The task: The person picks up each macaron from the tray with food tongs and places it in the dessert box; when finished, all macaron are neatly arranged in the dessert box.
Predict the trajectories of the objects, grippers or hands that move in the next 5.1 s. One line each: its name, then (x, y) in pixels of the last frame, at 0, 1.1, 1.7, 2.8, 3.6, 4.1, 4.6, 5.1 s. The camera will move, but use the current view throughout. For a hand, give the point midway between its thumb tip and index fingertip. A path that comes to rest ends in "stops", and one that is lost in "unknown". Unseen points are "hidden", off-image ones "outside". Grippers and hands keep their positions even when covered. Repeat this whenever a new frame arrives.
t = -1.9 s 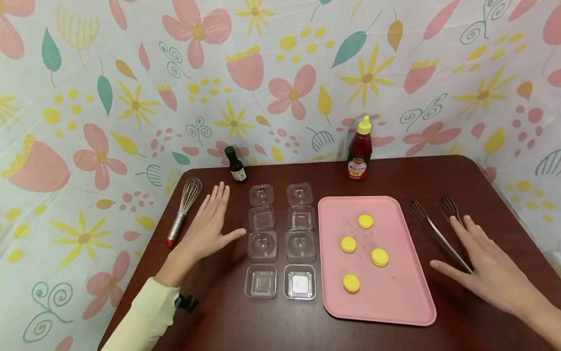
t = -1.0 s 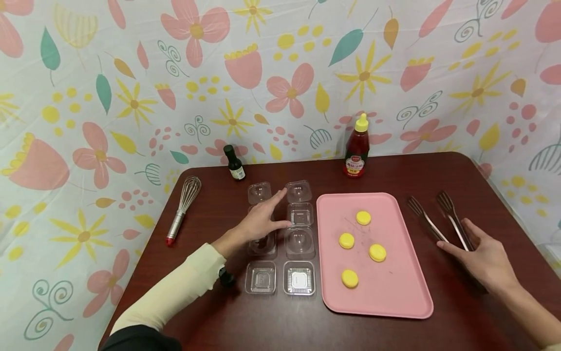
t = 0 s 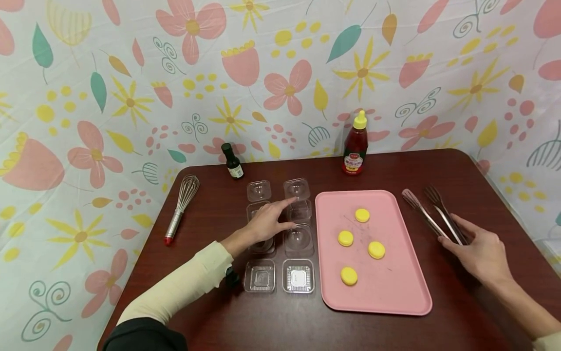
metal food tongs: (445, 228) (400, 226) (398, 227) (367, 206) (333, 211) (331, 210) (335, 207) (360, 195)
yellow macaron: (362, 214) (362, 214) (362, 215) (333, 199) (300, 210) (299, 213) (303, 216) (303, 216)
right hand: (455, 226) (419, 233) (416, 234) (387, 215) (348, 217) (344, 216) (351, 213) (376, 200)

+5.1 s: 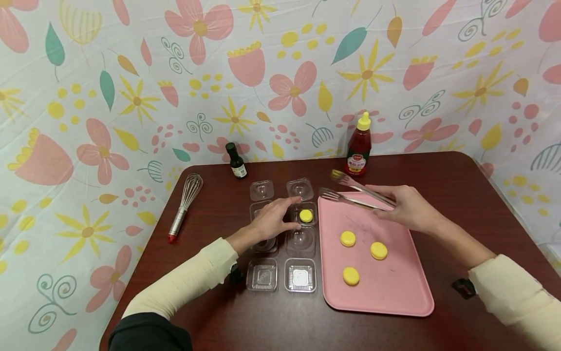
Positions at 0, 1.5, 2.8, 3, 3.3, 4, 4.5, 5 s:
metal food tongs: (363, 196) (403, 233) (389, 244) (389, 244) (389, 244) (383, 230) (346, 215) (307, 206)
yellow macaron: (348, 238) (348, 238) (348, 238) (348, 238) (348, 239) (343, 226) (311, 212) (277, 206)
right hand: (379, 201) (420, 240) (406, 251) (407, 250) (407, 250) (403, 237) (364, 220) (325, 210)

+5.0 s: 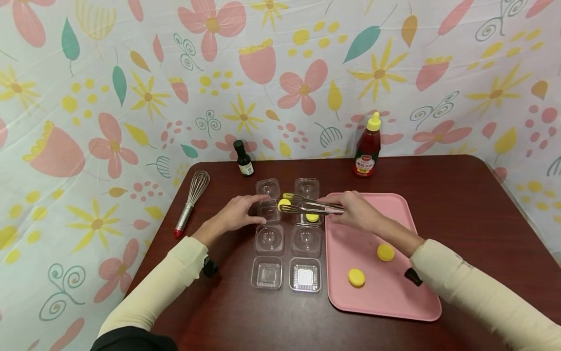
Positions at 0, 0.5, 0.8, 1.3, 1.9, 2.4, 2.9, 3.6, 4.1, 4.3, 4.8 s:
metal food tongs: (314, 206) (297, 206) (297, 208) (298, 207) (330, 208) (378, 227) (409, 248) (426, 258) stops
yellow macaron: (284, 205) (268, 208) stops
left hand: (277, 209) (277, 209) (277, 209) (277, 209) (280, 205) (303, 230) (314, 263) (315, 273) stops
right hand: (332, 211) (316, 208) (314, 210) (318, 209) (347, 210) (397, 234) (427, 254) (444, 263) stops

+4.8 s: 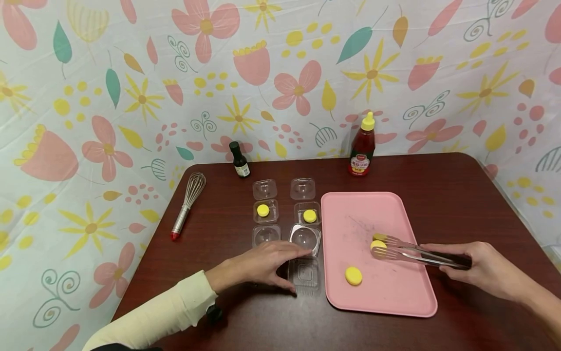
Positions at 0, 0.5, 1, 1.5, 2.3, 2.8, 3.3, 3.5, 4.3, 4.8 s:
metal food tongs: (421, 253) (409, 251) (373, 257) (348, 263) (343, 265) (359, 262) (381, 263) (386, 265) (392, 271) (392, 271)
yellow macaron: (379, 248) (365, 248) (333, 256) (311, 267) (305, 273) stops
left hand: (312, 271) (312, 270) (312, 270) (312, 268) (312, 268) (307, 262) (287, 260) (280, 260) (273, 270) (274, 270)
right hand: (440, 259) (429, 257) (394, 261) (368, 264) (362, 264) (376, 264) (399, 266) (406, 268) (414, 274) (412, 275)

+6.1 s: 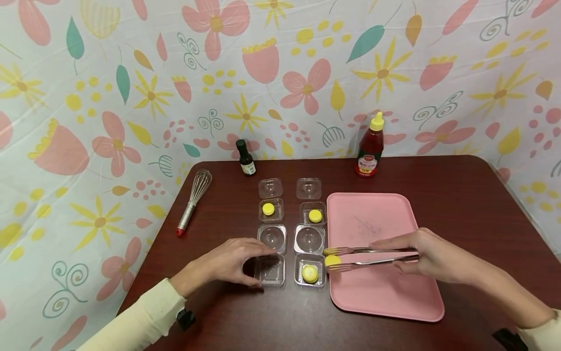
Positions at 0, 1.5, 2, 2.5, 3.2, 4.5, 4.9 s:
metal food tongs: (373, 257) (295, 261) (326, 250) (414, 210) (462, 223) (462, 235) (462, 235)
yellow macaron: (332, 261) (271, 272) stops
left hand: (278, 269) (278, 267) (278, 265) (284, 235) (300, 189) (313, 186) (314, 186)
right hand: (392, 258) (316, 255) (347, 247) (433, 218) (482, 231) (369, 197) (337, 182)

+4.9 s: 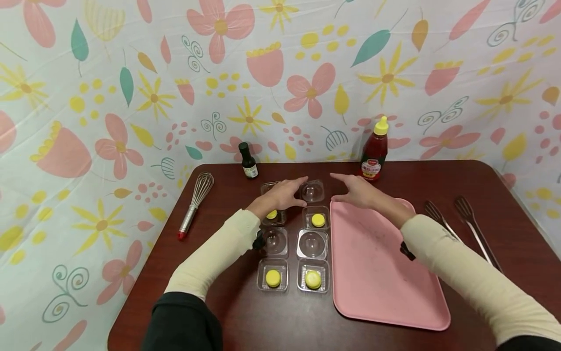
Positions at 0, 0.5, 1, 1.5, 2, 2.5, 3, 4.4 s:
left hand: (317, 190) (318, 188) (320, 186) (323, 186) (321, 187) (322, 204) (321, 209) (322, 212)
right hand: (340, 186) (331, 187) (334, 180) (338, 185) (339, 193) (337, 206) (333, 209) (330, 214)

